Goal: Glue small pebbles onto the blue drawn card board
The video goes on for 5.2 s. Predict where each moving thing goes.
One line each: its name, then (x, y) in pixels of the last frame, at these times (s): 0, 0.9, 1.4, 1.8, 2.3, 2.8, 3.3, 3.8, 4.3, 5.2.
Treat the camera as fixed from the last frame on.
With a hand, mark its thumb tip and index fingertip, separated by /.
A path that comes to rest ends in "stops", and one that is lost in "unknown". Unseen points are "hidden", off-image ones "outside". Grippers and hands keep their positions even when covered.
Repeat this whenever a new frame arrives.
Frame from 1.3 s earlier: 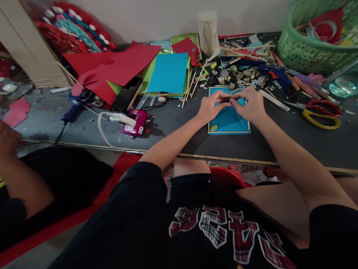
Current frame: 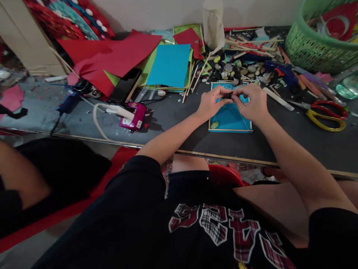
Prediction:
left hand: (234, 101)/(231, 93) (235, 100)/(233, 91) (231, 101)/(230, 92) (233, 104)/(230, 95) (232, 102)/(236, 92) (231, 92)/(235, 88) (233, 94)/(236, 91) (233, 93)/(236, 93) (233, 92)/(236, 90) (232, 91)/(236, 94)
right hand: (230, 97)/(232, 99) (228, 96)/(233, 97) (231, 96)/(232, 97) (231, 99)/(233, 99) (233, 95)/(237, 99) (228, 104)/(236, 90) (227, 103)/(234, 91) (228, 103)/(234, 88) (227, 101)/(234, 82) (233, 93)/(233, 92)

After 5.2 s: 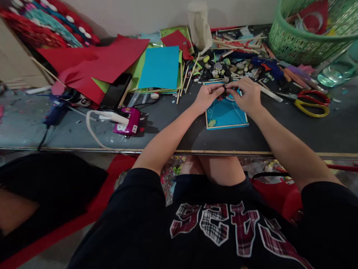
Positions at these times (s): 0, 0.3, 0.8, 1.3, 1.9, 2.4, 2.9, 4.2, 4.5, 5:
black pebble: (224, 91) (225, 92) (225, 93) (226, 94) (225, 94) (224, 96) (224, 94) (223, 91) (220, 87) (219, 86)
left hand: (224, 87)/(228, 91) (226, 88)/(228, 92) (228, 90)/(228, 95) (227, 89)/(229, 92) (227, 89)/(227, 95) (227, 93)/(227, 99) (225, 90)/(226, 94) (221, 88)/(225, 88) (222, 88)/(223, 84) (219, 85)/(219, 81)
right hand: (225, 89)/(225, 89) (227, 91)/(225, 93) (226, 94)/(224, 94) (227, 95)/(226, 94) (225, 93)/(225, 96) (225, 98)/(224, 100) (225, 96)/(225, 97) (220, 98)/(220, 91) (268, 91)/(266, 84) (307, 114)/(301, 101)

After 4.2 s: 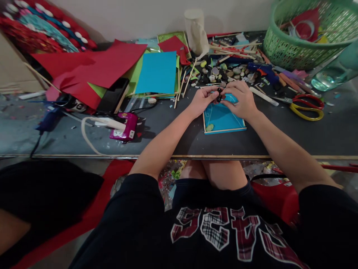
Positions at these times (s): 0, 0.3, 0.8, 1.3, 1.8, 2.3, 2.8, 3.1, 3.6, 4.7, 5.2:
black pebble: (220, 95) (217, 91) (215, 90) (206, 84) (202, 82) (202, 84) (203, 83) (202, 83) (203, 84) (197, 83) (197, 85)
scissors with red and yellow handles: (300, 104) (300, 104) (298, 105) (263, 92) (228, 94) (230, 95) (233, 92) (232, 95) (230, 98) (305, 103) (304, 105)
left hand: (218, 92)/(222, 92) (218, 93)/(220, 88) (215, 89)/(216, 85) (211, 89)/(208, 83) (207, 86)/(205, 78) (208, 87)/(205, 80) (208, 86)/(205, 80) (208, 86)/(205, 80) (208, 86)/(205, 80) (196, 83)/(197, 72) (197, 84)/(198, 81)
right hand: (217, 102)/(217, 95) (264, 95)/(262, 88) (302, 117)/(296, 104) (253, 99)/(267, 101) (233, 103)/(235, 98) (237, 102)/(237, 97) (239, 99)/(242, 93) (237, 103)/(238, 97) (236, 107)/(237, 104) (301, 117)/(307, 110) unknown

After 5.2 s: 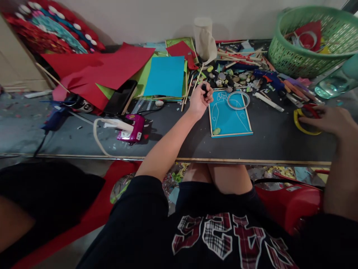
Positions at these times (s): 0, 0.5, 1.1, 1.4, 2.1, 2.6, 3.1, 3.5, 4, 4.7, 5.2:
black pebble: (205, 90) (209, 90) (210, 91) (211, 92) (213, 94) (220, 96) (224, 96) (225, 100) (225, 98) (224, 103) (223, 106)
left hand: (205, 88)/(206, 85) (208, 89)/(211, 84) (208, 90)/(212, 86) (208, 89)/(213, 88) (212, 93)/(216, 90) (218, 104)/(225, 93) (229, 101)/(232, 93) (227, 106)/(230, 95) (228, 105)/(231, 90) (227, 106)/(231, 100) (225, 108)/(229, 107)

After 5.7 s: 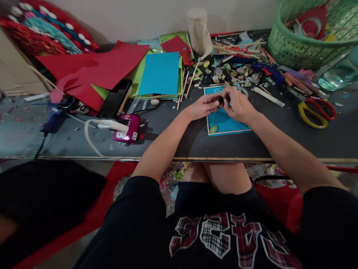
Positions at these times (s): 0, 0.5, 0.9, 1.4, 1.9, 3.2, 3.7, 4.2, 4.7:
black pebble: (220, 100) (221, 99) (221, 100) (222, 98) (220, 95) stops
left hand: (222, 102)/(226, 99) (221, 103)/(227, 100) (221, 105)/(227, 101) (224, 100)/(226, 99) (223, 96)/(226, 94) (225, 96)/(227, 91) (224, 92)/(226, 91) (225, 95)/(226, 91) (225, 93)/(225, 98)
right hand: (220, 101)/(217, 97) (222, 99)/(222, 95) (222, 101)/(220, 97) (223, 99)/(221, 96) (223, 94)/(220, 92) (220, 97)/(223, 97) (225, 94)/(223, 88) (221, 97)/(223, 96) (220, 98)/(219, 94)

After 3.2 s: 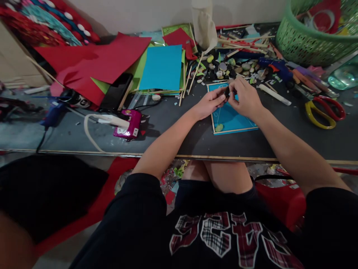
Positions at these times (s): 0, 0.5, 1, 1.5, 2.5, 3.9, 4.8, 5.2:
black pebble: (227, 93) (225, 89) (226, 91) (226, 90) (221, 85) (220, 85) (221, 85) (225, 92)
left hand: (229, 92)/(231, 88) (228, 88)/(231, 88) (229, 92)/(230, 88) (229, 90)/(229, 95) (221, 85)/(229, 84) (222, 85)/(228, 84) (222, 85)/(228, 85) (224, 88)/(226, 94)
right hand: (224, 94)/(227, 94) (230, 90)/(227, 84) (225, 93)/(227, 93) (224, 95)/(223, 91) (255, 81)/(253, 82) (256, 80)/(254, 81) (260, 81)/(257, 72) (259, 82)/(255, 79)

